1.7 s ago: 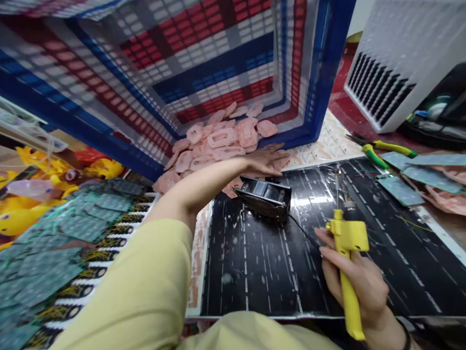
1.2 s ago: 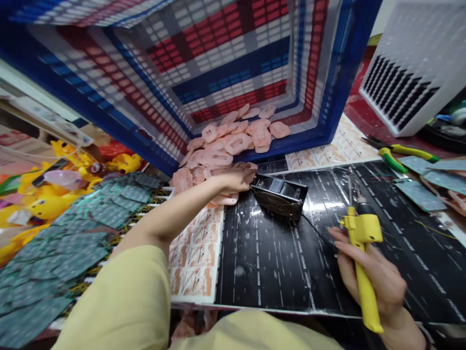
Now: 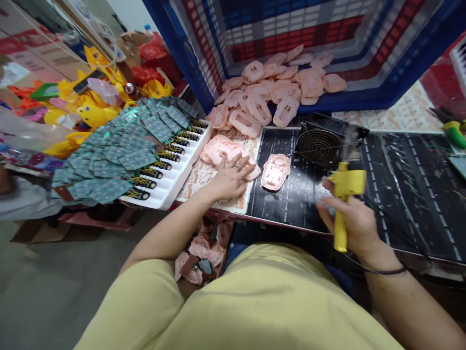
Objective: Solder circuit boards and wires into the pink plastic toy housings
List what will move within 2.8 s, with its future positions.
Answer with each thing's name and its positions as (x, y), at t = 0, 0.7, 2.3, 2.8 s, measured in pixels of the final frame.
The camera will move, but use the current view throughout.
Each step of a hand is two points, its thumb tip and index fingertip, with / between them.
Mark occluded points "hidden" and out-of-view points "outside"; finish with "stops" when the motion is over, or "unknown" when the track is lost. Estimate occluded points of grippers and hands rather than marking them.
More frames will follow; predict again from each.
yellow soldering iron: (343, 196) (292, 182) (323, 191) (309, 197)
pink plastic toy housing: (275, 172) (276, 186) (287, 203) (283, 209)
pink plastic toy housing: (246, 169) (244, 173) (264, 178) (269, 176)
left hand: (244, 182)/(254, 166) (236, 169)/(232, 147) (252, 156)/(248, 140) (268, 180)/(269, 160)
right hand: (320, 206)/(320, 200) (284, 191)/(282, 187) (308, 203)/(302, 195) (295, 220)/(295, 206)

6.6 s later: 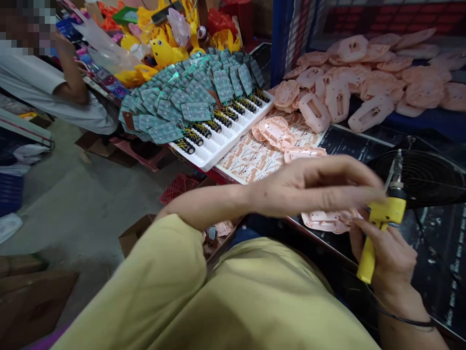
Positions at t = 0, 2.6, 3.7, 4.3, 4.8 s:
yellow soldering iron: (382, 226) outside hidden (445, 301) (443, 295)
green circuit board with wires: hidden (319, 187) (290, 181) stops
left hand: (338, 176)/(332, 172) (362, 179)/(351, 177) (329, 207)/(323, 205) (327, 206)/(321, 206) (325, 205)/(318, 205)
right hand: (352, 224)/(350, 215) outside unknown

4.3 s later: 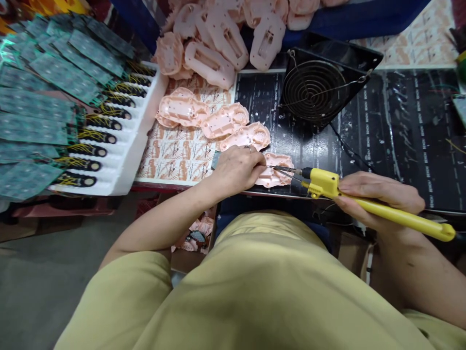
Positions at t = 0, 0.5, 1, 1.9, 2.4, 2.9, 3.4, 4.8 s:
yellow soldering iron: (353, 196) (350, 193) (362, 192) (352, 192) (356, 192) (374, 197) (364, 217) hidden
right hand: (331, 200)/(340, 196) (331, 195)/(338, 195) (343, 194)/(358, 176) (330, 199)/(341, 192) (334, 198)/(343, 192) (356, 196)/(383, 169) (343, 214)/(362, 199) unknown

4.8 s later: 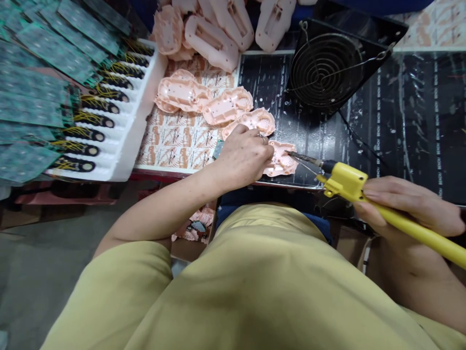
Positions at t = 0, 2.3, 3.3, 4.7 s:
yellow soldering iron: hidden (282, 117) (372, 156) (347, 159)
pink plastic toy housing: (275, 158) (267, 171) stops
pink plastic toy housing: (250, 124) (249, 136) (264, 138) (263, 137)
green circuit board with wires: (219, 150) (229, 164) stops

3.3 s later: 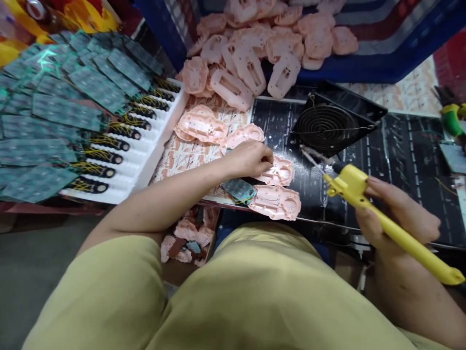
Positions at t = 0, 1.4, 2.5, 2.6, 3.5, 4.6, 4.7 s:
yellow soldering iron: (371, 206) (349, 203) (347, 202) (349, 204) (352, 210) (346, 206) (343, 206)
right hand: (353, 204)/(373, 180) (333, 201)/(348, 184) (332, 201)/(346, 189) (334, 202)/(358, 182) (336, 208)/(362, 190) (328, 204)/(348, 186) (327, 204)/(344, 187)

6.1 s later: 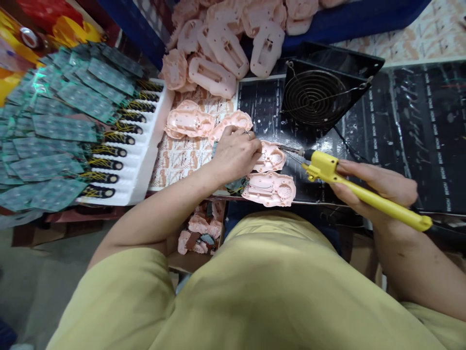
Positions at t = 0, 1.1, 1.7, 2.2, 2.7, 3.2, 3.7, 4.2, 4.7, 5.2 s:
yellow soldering iron: (347, 181) (330, 193) (332, 193) (349, 189) (373, 191) (342, 187) (326, 190) (295, 152) (301, 160) (306, 162)
pink plastic toy housing: (232, 124) (232, 124) (232, 124) (232, 124) (232, 124) (232, 124) (232, 124) (268, 141) (275, 162) (280, 171)
pink plastic toy housing: (189, 122) (189, 122) (189, 122) (189, 122) (189, 122) (189, 122) (200, 123) (245, 174) (247, 149) (254, 167)
pink plastic toy housing: hidden hidden hidden hidden hidden hidden hidden (217, 149) (216, 148) (216, 163)
green circuit board with wires: (216, 149) (215, 148) (216, 148) (216, 148) (225, 155) (168, 203) hidden hidden hidden hidden
left hand: (259, 151)/(256, 156) (258, 161)/(254, 162) (258, 160)/(253, 162) (257, 161)/(254, 158) (278, 202)/(289, 171) (186, 234)/(191, 213) (227, 132)/(223, 116) (244, 189)/(246, 162) (244, 154)/(243, 139) (216, 166)/(229, 159)
right hand: (332, 181)/(344, 162) (314, 196)/(320, 195) (314, 197)/(321, 195) (332, 189)/(347, 171) (356, 190)/(375, 176) (329, 190)/(345, 175) (304, 198)/(296, 194) (289, 162)/(280, 157) (288, 175)/(278, 170) (297, 177)/(289, 172)

